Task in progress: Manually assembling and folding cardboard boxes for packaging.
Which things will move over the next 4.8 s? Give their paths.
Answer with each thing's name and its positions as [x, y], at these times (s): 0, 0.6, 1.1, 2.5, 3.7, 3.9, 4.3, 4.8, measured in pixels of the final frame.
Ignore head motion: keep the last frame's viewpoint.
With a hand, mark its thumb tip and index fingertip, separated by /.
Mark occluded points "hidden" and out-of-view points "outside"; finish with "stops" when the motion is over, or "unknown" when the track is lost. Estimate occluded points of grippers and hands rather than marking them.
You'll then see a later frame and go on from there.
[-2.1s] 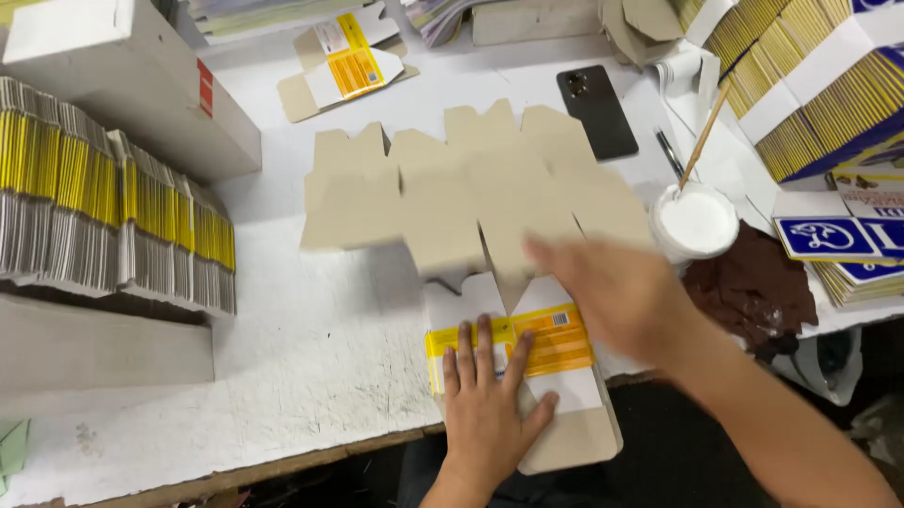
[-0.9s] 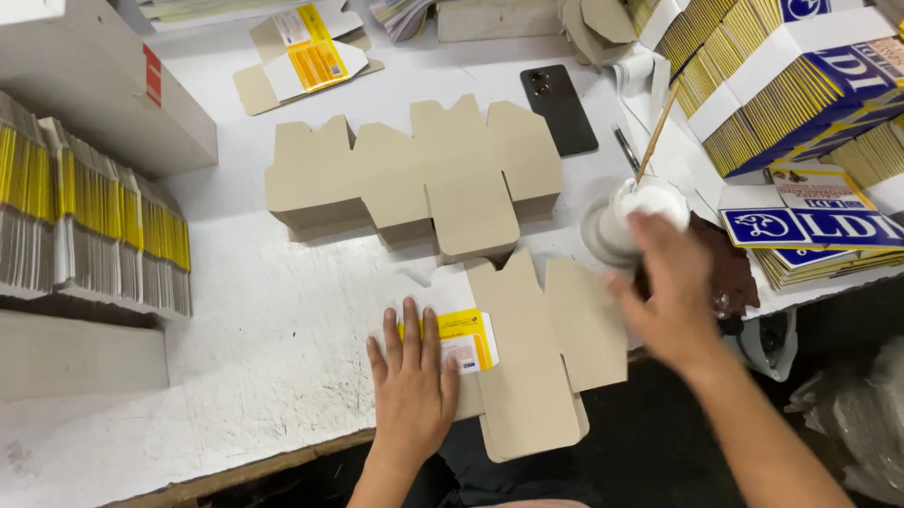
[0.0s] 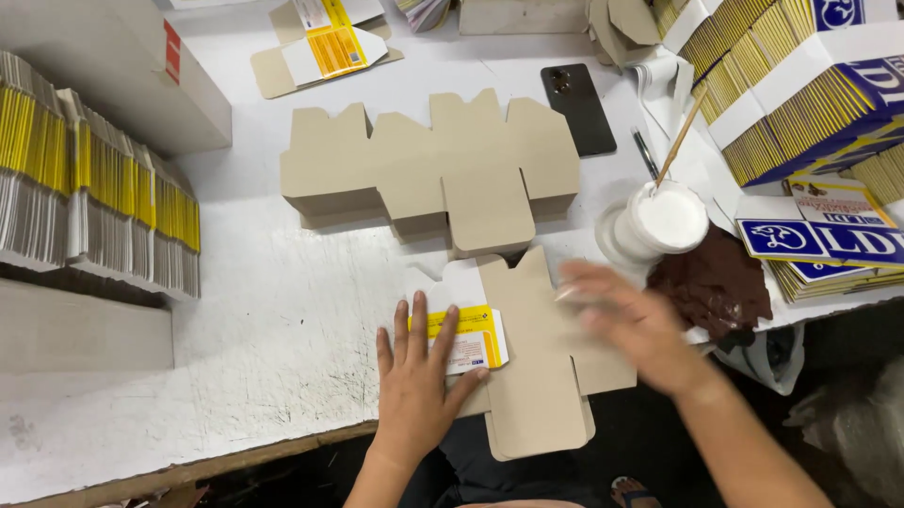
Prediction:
cardboard box blank with yellow print: [511, 346] [507, 346] [510, 347] [493, 347] hidden hidden hidden hidden
cardboard box blank with yellow print: [441, 161] [441, 161] [441, 161] [441, 161] [504, 349] [513, 351] stops
left hand: [485, 372]/[451, 308] [485, 371]/[454, 310] [484, 373]/[453, 312] [522, 380]/[506, 318] [411, 366]/[401, 296] [470, 366]/[448, 312] [460, 365]/[444, 313] [486, 373]/[443, 312]
right hand: [586, 320]/[568, 296] [518, 330]/[496, 313] [633, 334]/[625, 282] [508, 262]/[503, 190] [524, 373]/[534, 312] [542, 372]/[561, 295] [648, 266]/[672, 227] [660, 270]/[679, 232]

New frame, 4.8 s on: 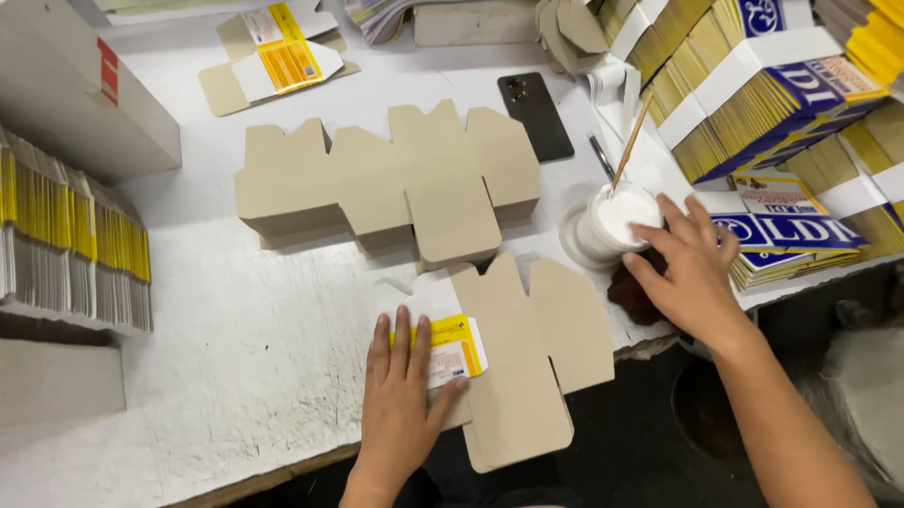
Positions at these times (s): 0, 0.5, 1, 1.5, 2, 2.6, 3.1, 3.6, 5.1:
cardboard box blank with yellow print: [496, 353] [483, 351] [484, 350] [488, 348] [468, 344] [465, 359] stops
thin cardboard scrap strip: hidden hidden hidden hidden hidden hidden hidden [411, 188] [296, 309]
left hand: [463, 377]/[417, 318] [464, 376]/[424, 316] [464, 374]/[426, 314] [463, 372]/[423, 313] [466, 373]/[424, 317] [501, 390]/[477, 327] stops
right hand: [626, 265]/[642, 228] [499, 341]/[478, 319] [507, 339]/[479, 324] [586, 336]/[591, 280] [498, 350]/[496, 295] [417, 228]/[398, 148] [416, 215]/[400, 135] [426, 196]/[423, 128] [410, 213]/[398, 153]

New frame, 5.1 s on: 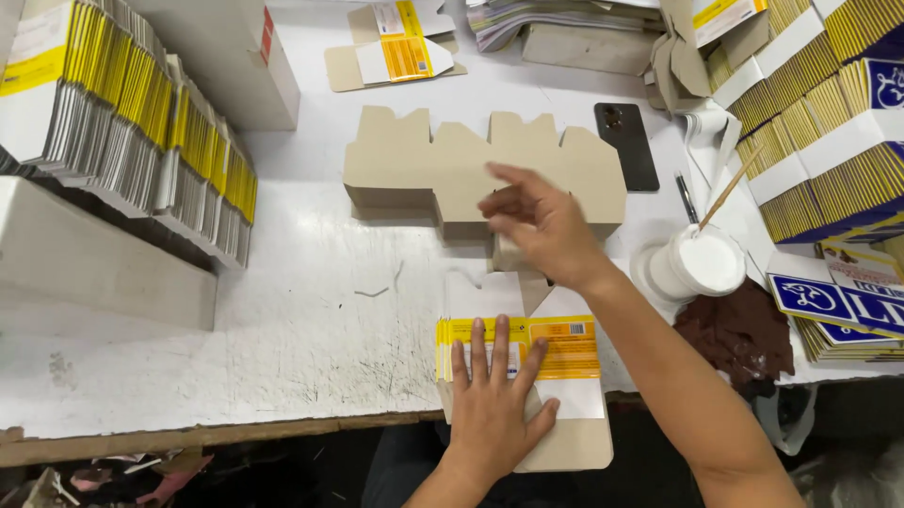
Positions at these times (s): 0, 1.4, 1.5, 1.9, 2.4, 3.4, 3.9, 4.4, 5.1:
cardboard box blank with yellow print: [480, 169] [534, 365] [533, 361] [535, 359] [538, 361] [517, 362] [515, 363] hidden hidden
cardboard box blank with yellow print: hidden [491, 170] [491, 170] [491, 170] [491, 170] [491, 170] [491, 170] [514, 341] [537, 355]
left hand: [552, 405]/[538, 338] [506, 378]/[487, 304] [507, 381]/[480, 311] [507, 382]/[485, 315] [509, 378]/[483, 313] [512, 382]/[488, 324] [549, 393]/[537, 333] [546, 391]/[528, 336] [465, 362]/[455, 305]
right hand: [502, 217]/[501, 162] [560, 386]/[563, 320] [576, 377]/[575, 310] [562, 359]/[533, 331] [589, 413]/[559, 379] [552, 368]/[568, 311] [533, 272]/[548, 172] [634, 486]/[580, 434] [553, 356]/[556, 304]

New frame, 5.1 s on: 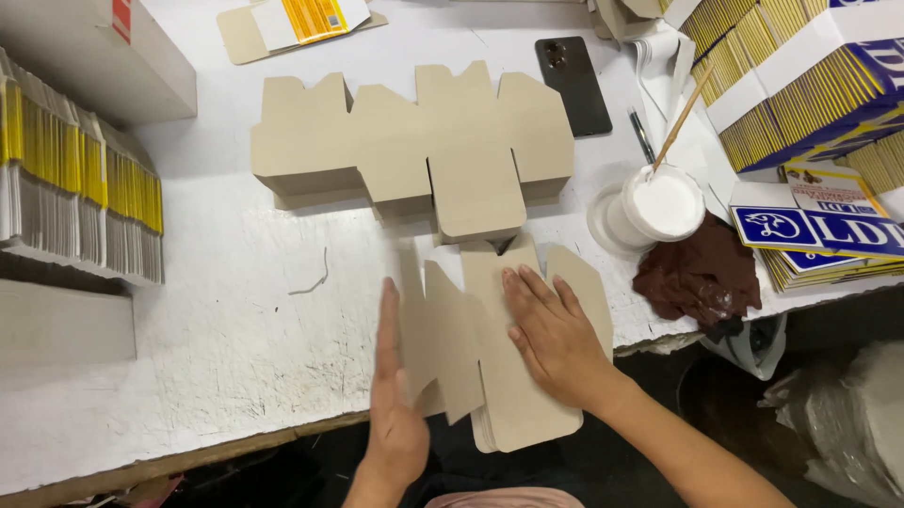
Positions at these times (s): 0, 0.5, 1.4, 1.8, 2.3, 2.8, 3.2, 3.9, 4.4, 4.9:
cardboard box blank with yellow print: [487, 339] [508, 346] [506, 339] [502, 339] [508, 335] [490, 340] [484, 340] [480, 349] hidden hidden
cardboard box blank with yellow print: [427, 140] [427, 140] [427, 140] [427, 140] [427, 140] [427, 140] [427, 140] [422, 150] [468, 343] [504, 351]
left hand: [406, 361]/[393, 296] [452, 360]/[432, 304] [481, 369]/[450, 305] [480, 369]/[451, 304] [480, 365]/[448, 303] [476, 367]/[450, 300] [516, 380]/[490, 314] [518, 383]/[492, 320] [511, 388]/[496, 346] [465, 362]/[430, 300]
right hand: [512, 332]/[509, 277] [639, 250]/[677, 198] [541, 327]/[525, 305] [519, 322]/[496, 310] [572, 355]/[561, 315] [526, 346]/[530, 285] [518, 343]/[522, 285] [501, 196]/[471, 153] [527, 377]/[528, 319] [524, 372]/[546, 294]

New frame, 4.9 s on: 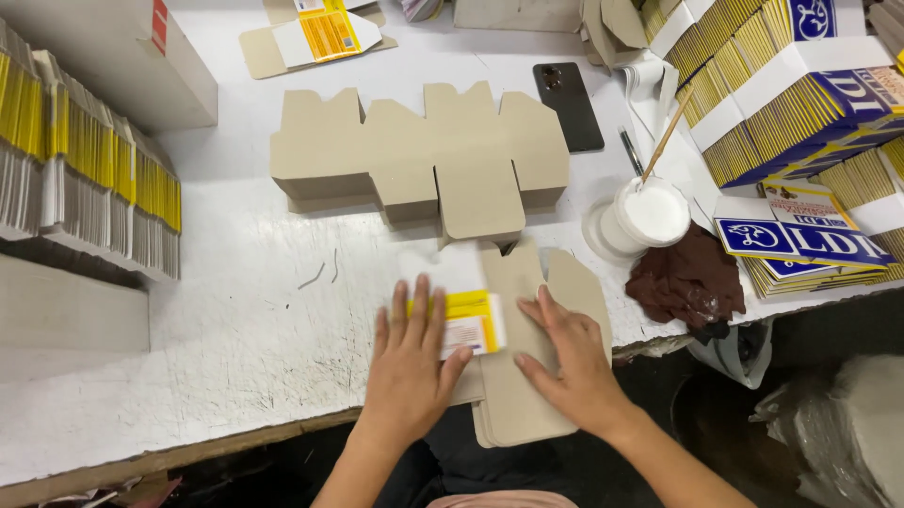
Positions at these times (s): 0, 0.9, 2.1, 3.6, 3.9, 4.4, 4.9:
cardboard box blank with yellow print: [503, 336] [509, 326] [504, 326] [487, 332] [519, 396] hidden hidden
cardboard box blank with yellow print: [432, 148] [432, 148] [432, 148] [433, 150] [466, 282] [479, 324] [501, 330]
left hand: [466, 350]/[433, 291] [474, 356]/[446, 296] [477, 355]/[453, 297] [519, 372]/[502, 310] [516, 381]/[489, 335] [472, 394]/[454, 345] [475, 356]/[443, 288]
right hand: [521, 361]/[542, 286] [644, 248]/[665, 207] [534, 371]/[512, 350] [484, 239]/[467, 146] [564, 375]/[533, 335] [517, 358]/[526, 297] [518, 321]/[489, 294]

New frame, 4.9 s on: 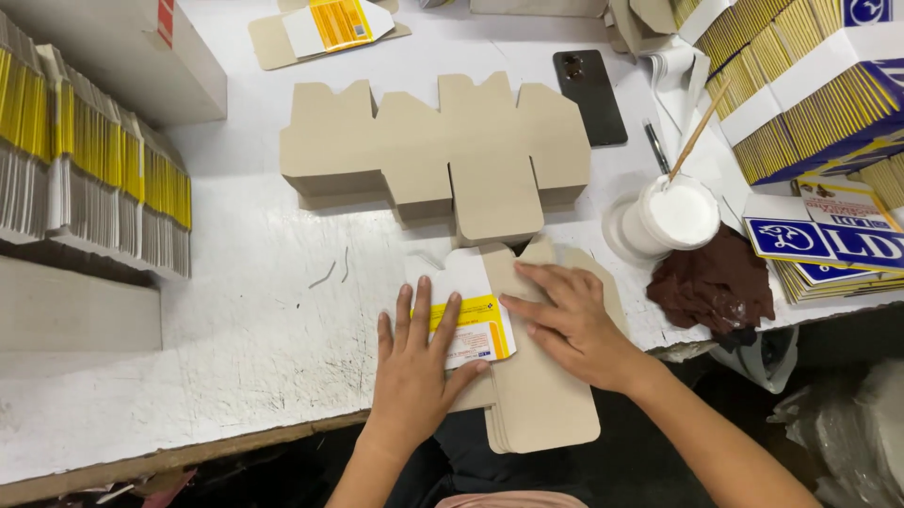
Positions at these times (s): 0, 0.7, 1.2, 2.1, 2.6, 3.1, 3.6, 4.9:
cardboard box blank with yellow print: [448, 145] [448, 145] [448, 145] [448, 145] [454, 165] [483, 344] [508, 344] [524, 341]
left hand: [487, 366]/[454, 295] [486, 362]/[455, 295] [485, 367]/[455, 298] [529, 381]/[513, 319] [532, 387]/[514, 323] [522, 389]/[507, 347] [429, 366]/[415, 292] [495, 369]/[453, 297]
right hand: [532, 330]/[502, 303] [566, 394]/[524, 369] [544, 366]/[543, 294] [519, 272]/[520, 198] [550, 231]/[540, 174] [534, 364]/[535, 309] [543, 349]/[537, 296] [706, 260]/[691, 236]

